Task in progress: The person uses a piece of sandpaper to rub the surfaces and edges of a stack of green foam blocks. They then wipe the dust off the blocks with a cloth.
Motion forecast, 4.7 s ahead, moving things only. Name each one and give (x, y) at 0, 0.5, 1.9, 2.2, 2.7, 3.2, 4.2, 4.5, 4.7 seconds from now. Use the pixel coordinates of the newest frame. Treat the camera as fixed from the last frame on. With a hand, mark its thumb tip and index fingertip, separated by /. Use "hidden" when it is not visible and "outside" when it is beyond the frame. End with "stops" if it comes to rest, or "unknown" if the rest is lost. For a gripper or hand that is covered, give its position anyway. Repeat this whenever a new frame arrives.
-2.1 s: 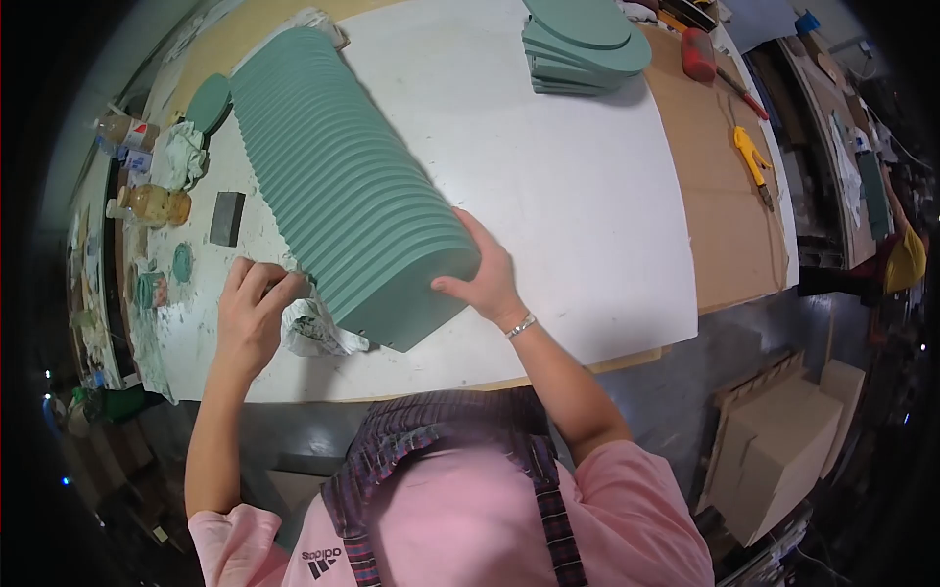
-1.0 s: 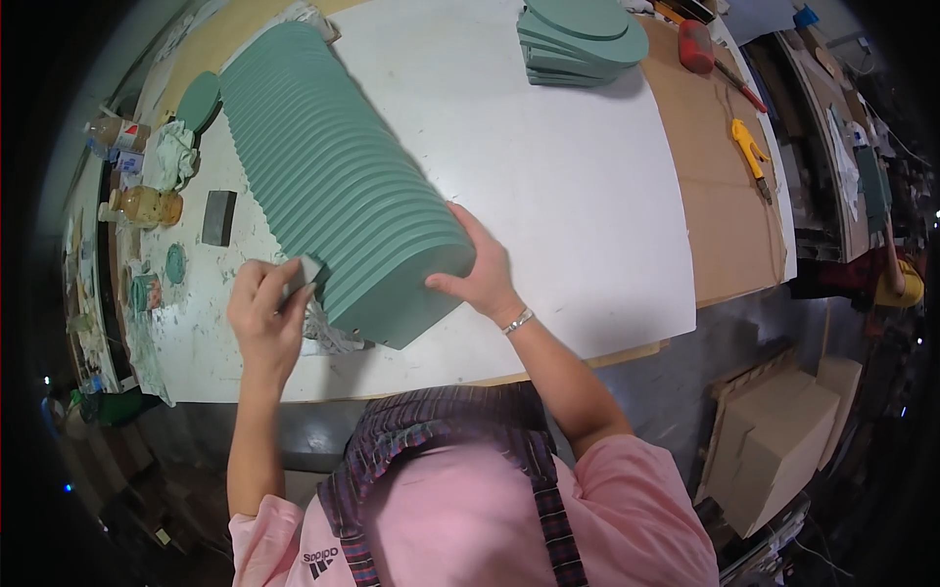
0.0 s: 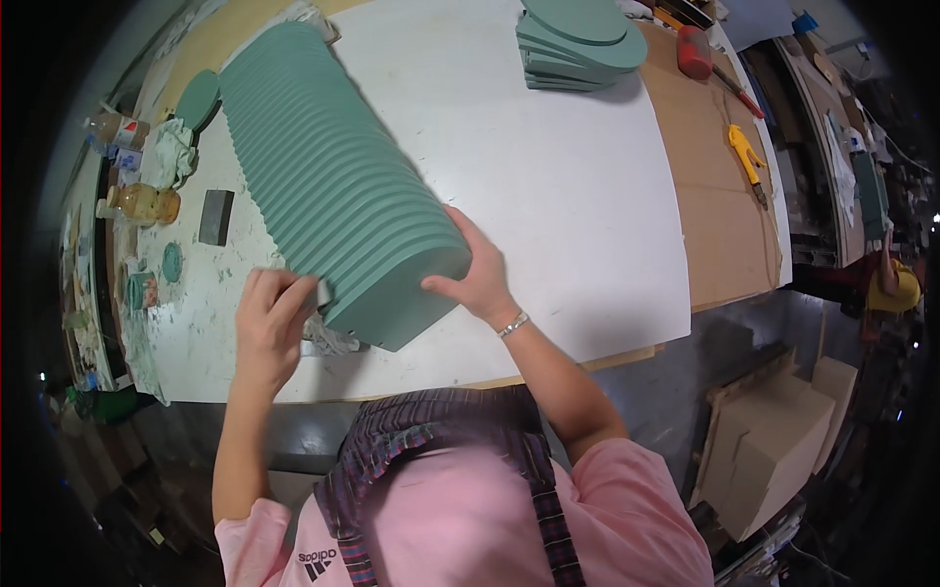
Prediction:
small pale green-stained sanding pad: (322, 292) (324, 293) (345, 316) (367, 309) (264, 198) (339, 196) (314, 189) (317, 180) (290, 210)
left hand: (304, 309)/(310, 281) (306, 301)/(316, 277) (322, 328)/(334, 304) (345, 319)/(360, 298) (262, 210)/(256, 188) (320, 205)/(322, 181) (289, 206)/(302, 178) (296, 193)/(309, 167) (271, 219)/(281, 199)

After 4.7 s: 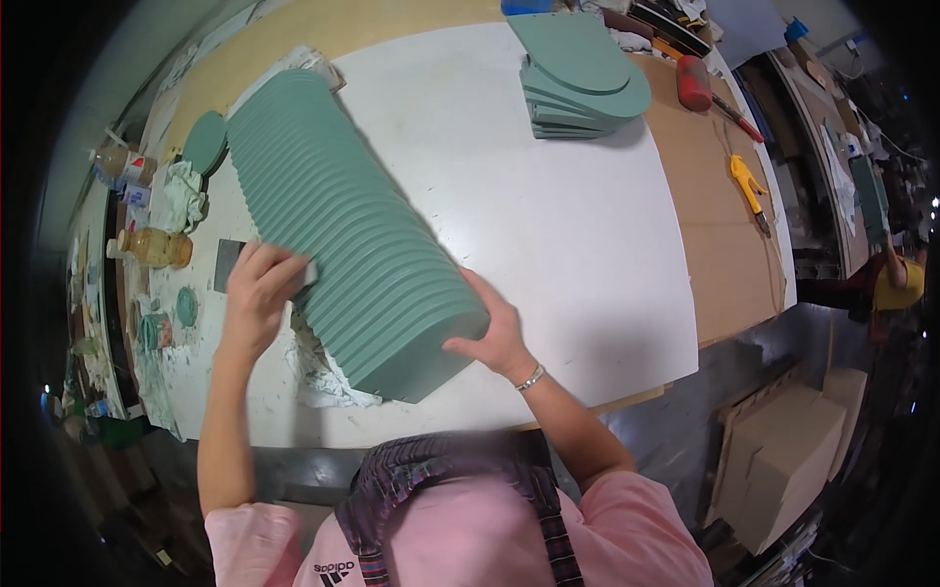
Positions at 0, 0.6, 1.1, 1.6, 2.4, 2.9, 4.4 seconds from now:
small pale green-stained sanding pad: (308, 271) (328, 154) (323, 183) (332, 177) (353, 165) (316, 158) (239, 214)
left hand: (290, 280)/(299, 261) (317, 178)/(321, 156) (310, 197)/(310, 173) (513, 344)/(512, 317) (326, 194)/(335, 159) (300, 174)/(308, 152) (239, 229)/(238, 205)
right hand: (441, 344)/(464, 268) (434, 347)/(448, 250) (435, 349)/(439, 239) (442, 342)/(449, 252) (436, 351)/(435, 246) unknown

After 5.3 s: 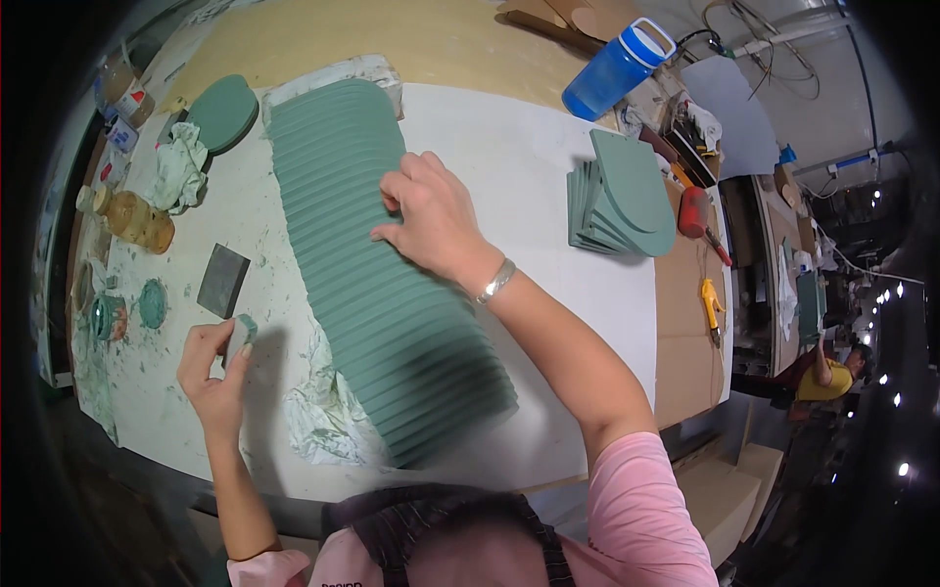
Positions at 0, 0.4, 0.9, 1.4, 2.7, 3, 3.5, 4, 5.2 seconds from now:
small pale green-stained sanding pad: (239, 338) (248, 355) (199, 344) (153, 307) stops
dark gray rectangular sanding block: (223, 280) (223, 280) (223, 280) (223, 280) (179, 261) (202, 301) (264, 321) stops
left hand: (244, 351)/(232, 326) (255, 364)/(243, 342) (207, 351)/(194, 336) (148, 324)/(143, 318) (189, 285)/(173, 262) (218, 330)/(194, 307) (176, 285)/(165, 269) (155, 238)/(153, 229) (136, 261)/(139, 257)
right hand: (378, 230)/(397, 208) (386, 224)/(399, 203) (446, 248)/(458, 218) (512, 341)/(509, 322) (504, 333)/(504, 320) (504, 335)/(502, 325) (511, 333)/(507, 322) (514, 337)/(509, 325) (506, 338)/(504, 326)

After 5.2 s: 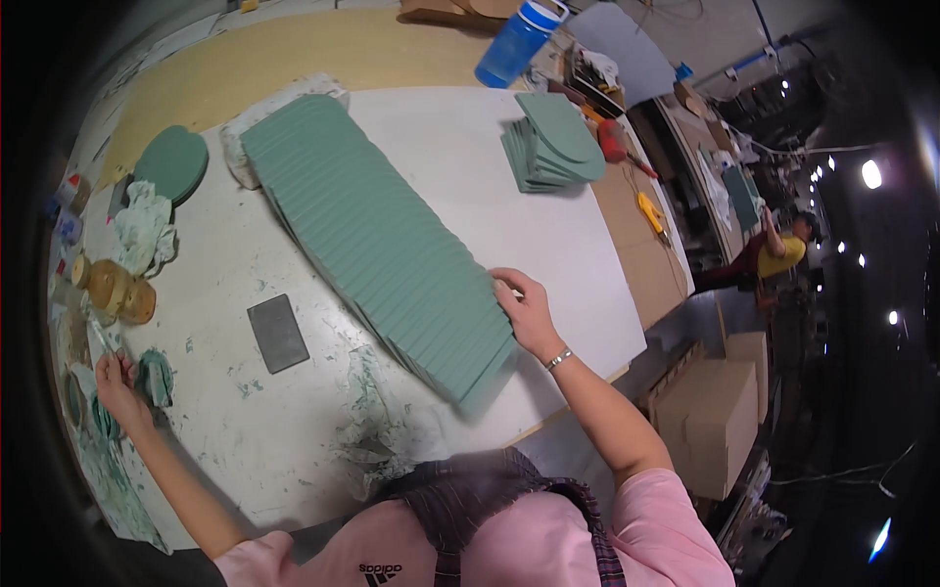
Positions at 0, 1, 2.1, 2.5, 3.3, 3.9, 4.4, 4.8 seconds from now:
thin dark metal blade: (103, 340) (366, 261) (390, 244) (391, 238) (406, 309) (421, 301) (441, 297) (445, 294)
left hand: (114, 353)/(115, 347) (344, 271)/(359, 243) (369, 255)/(386, 235) (373, 243)/(385, 225) (387, 320)/(402, 296) (406, 310)/(421, 290) (423, 305)/(439, 286) (425, 298)/(442, 282)
right hand: (498, 280)/(490, 274) (477, 300)/(480, 282) (475, 301)/(479, 282) (474, 300)/(480, 282) stops

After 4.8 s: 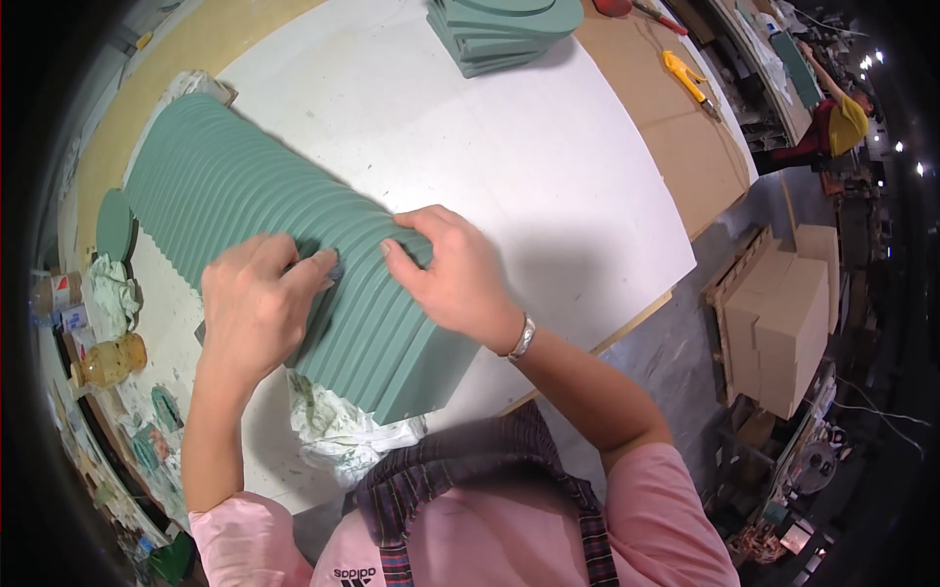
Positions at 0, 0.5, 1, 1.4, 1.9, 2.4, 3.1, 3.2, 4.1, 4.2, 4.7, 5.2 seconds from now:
thin dark metal blade: (333, 270) (302, 297) (203, 285) (204, 234) (213, 207) (212, 208) (217, 191) (220, 191) (220, 191) (220, 188) (205, 150) (187, 242)
left hand: (310, 284)/(320, 258) (283, 314)/(286, 289) (203, 300)/(193, 288) (208, 247)/(199, 233) (217, 214)/(214, 197) (218, 219)/(216, 202) (222, 208)/(222, 186) (220, 211)/(219, 191) (218, 207)/(216, 190) (219, 203)/(217, 191) (215, 163)/(211, 154) (198, 253)/(193, 238)
right hand: (393, 246)/(404, 221) (396, 247)/(404, 223) (399, 249)/(407, 223) (401, 249)/(408, 225) (401, 249)/(408, 225) (297, 177)/(312, 150) (291, 174)/(309, 163) stops

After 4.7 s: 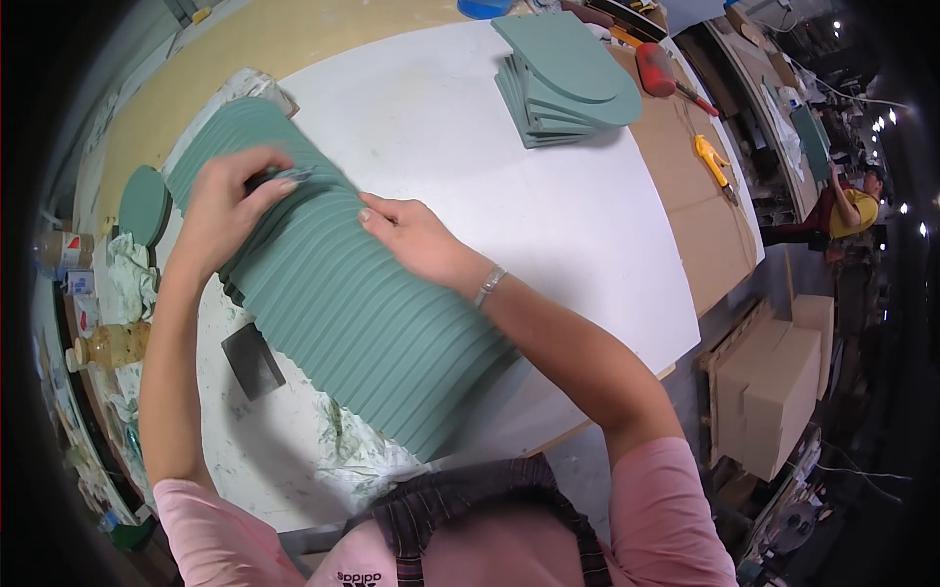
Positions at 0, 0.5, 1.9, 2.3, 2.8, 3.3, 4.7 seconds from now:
small pale green-stained sanding pad: (169, 406) (169, 406) (169, 406) (169, 406) (169, 406) (165, 391) (261, 266)
thin dark metal blade: (291, 176) (251, 260) (258, 325) (236, 339) (233, 421) stops
left hand: (286, 184)/(281, 173) (251, 270)/(246, 252) (283, 316)/(279, 312) (260, 328)/(260, 328) (198, 417)/(191, 415) (175, 396)/(156, 384) (235, 296)/(247, 262)
right hand: (363, 216)/(364, 201) (363, 215)/(367, 197) (366, 215)/(380, 193) (372, 217)/(386, 184) (551, 353)/(551, 285) (498, 370)/(518, 304) (503, 361)/(521, 317)

